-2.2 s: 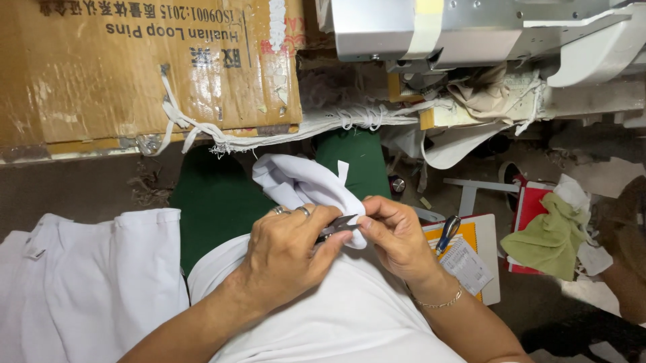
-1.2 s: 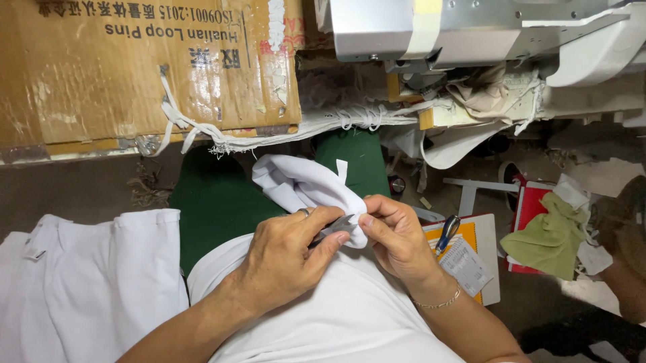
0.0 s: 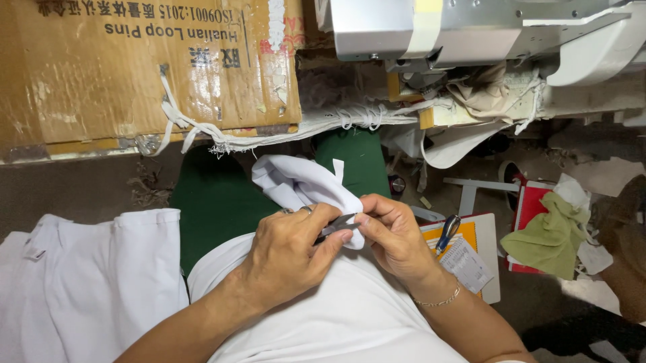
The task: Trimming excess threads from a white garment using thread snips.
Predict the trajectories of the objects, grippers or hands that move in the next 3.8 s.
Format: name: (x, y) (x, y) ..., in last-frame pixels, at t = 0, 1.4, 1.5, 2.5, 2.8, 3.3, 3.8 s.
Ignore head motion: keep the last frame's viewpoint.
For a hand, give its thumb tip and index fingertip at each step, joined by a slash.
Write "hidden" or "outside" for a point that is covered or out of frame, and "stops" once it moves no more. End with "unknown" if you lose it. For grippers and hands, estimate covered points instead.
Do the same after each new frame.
dark metal thread snips: (337, 225) (331, 219) (314, 199) (308, 212) stops
left hand: (347, 230)/(339, 221) (344, 220)/(346, 206) (336, 197)/(331, 191) (334, 220)/(338, 231) (339, 218)/(342, 233) (343, 225)/(350, 239) (341, 223)/(346, 236)

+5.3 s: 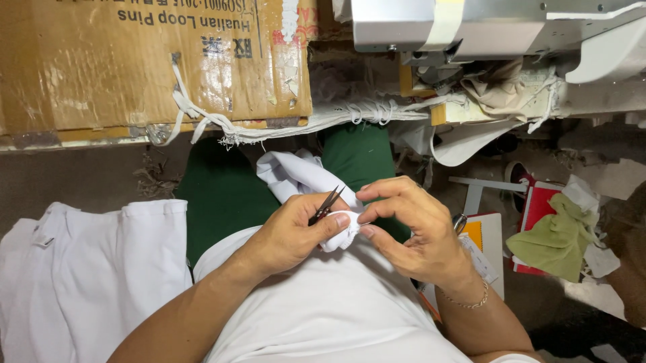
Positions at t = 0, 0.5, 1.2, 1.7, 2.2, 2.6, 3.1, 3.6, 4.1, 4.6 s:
small white garment with tag: (309, 184) (307, 183) (312, 183) (310, 184) (311, 183) (320, 192) stops
dark metal thread snips: (324, 208) (327, 207) (319, 212) (323, 218) (318, 213) (340, 237) (345, 234) stops
left hand: (349, 215)/(352, 230) (350, 215)/(351, 230) (346, 214)/(343, 229) (353, 221)/(340, 234) (349, 224)/(344, 227) (343, 250)/(342, 248) (342, 246)/(347, 229) stops
right hand: (364, 224)/(364, 221) (364, 223)/(365, 227) (393, 217)/(384, 207) (359, 232)/(352, 232) (358, 238)/(355, 238) (374, 226)/(366, 226) (368, 228)/(364, 227) stops

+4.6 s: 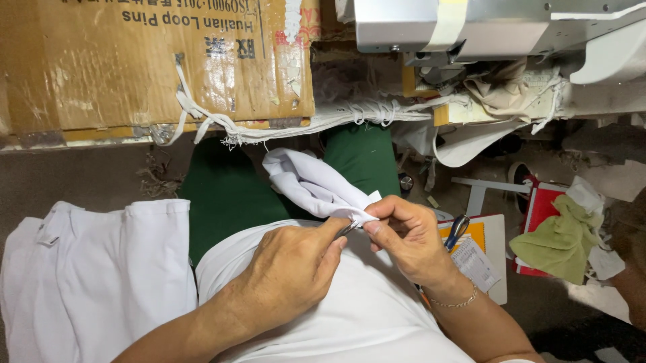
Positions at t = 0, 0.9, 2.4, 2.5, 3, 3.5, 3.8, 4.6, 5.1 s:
small white garment with tag: (320, 188) (317, 189) (312, 184) (312, 184) (311, 184) (310, 183) stops
dark metal thread snips: (345, 230) (342, 234) (317, 211) (318, 212) (319, 209) (318, 210) (315, 209) (316, 204) (310, 201)
left hand: (341, 245)/(350, 223) (348, 242)/(361, 239) (346, 229)/(343, 236) (344, 230)/(343, 235) (347, 228)/(348, 229) (343, 225)/(343, 226) (342, 227)/(339, 232) (343, 219)/(346, 223) (336, 212)/(336, 223)
right hand: (366, 225)/(363, 223) (371, 226)/(365, 230) (362, 229)/(358, 234) (359, 228)/(357, 225) (357, 230)/(358, 227) (350, 229)/(352, 236) (379, 223)/(377, 229) (383, 222)/(377, 230) (356, 218)/(358, 209)

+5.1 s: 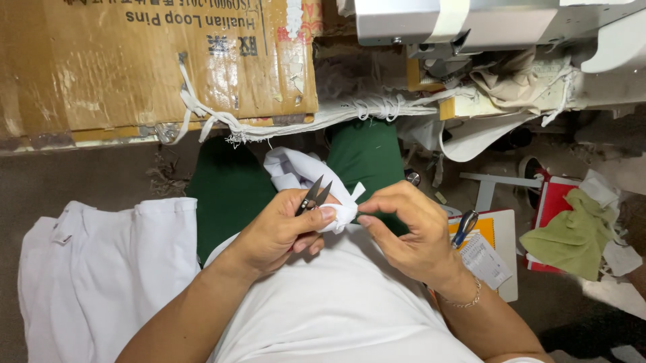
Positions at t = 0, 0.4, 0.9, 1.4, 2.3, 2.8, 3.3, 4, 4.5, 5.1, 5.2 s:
small white garment with tag: (309, 178) (311, 178) (308, 179) (310, 180) (308, 176) (305, 177) (306, 176) (329, 186) stops
dark metal thread snips: (313, 199) (314, 198) (317, 198) (316, 199) (316, 194) (316, 198) (314, 194) (352, 265) (359, 274) (340, 269) (327, 250)
left hand: (339, 209)/(339, 220) (339, 209)/(340, 220) (344, 211)/(344, 221) (344, 208)/(346, 218) (340, 201)/(340, 213) (340, 204)/(335, 218) (337, 200)/(340, 211) (354, 243)/(366, 231) (360, 244)/(361, 243) (345, 259)/(363, 253) (341, 237)/(351, 236)
right hand: (359, 215)/(361, 206) (355, 218)/(357, 213) (360, 228)/(362, 230) (354, 219)/(358, 222) (361, 212)/(363, 213) (351, 210)/(356, 214) (374, 218)/(374, 222) (379, 204)/(363, 209) (367, 220)/(353, 213) (361, 239)/(356, 219) (360, 242)/(356, 220)

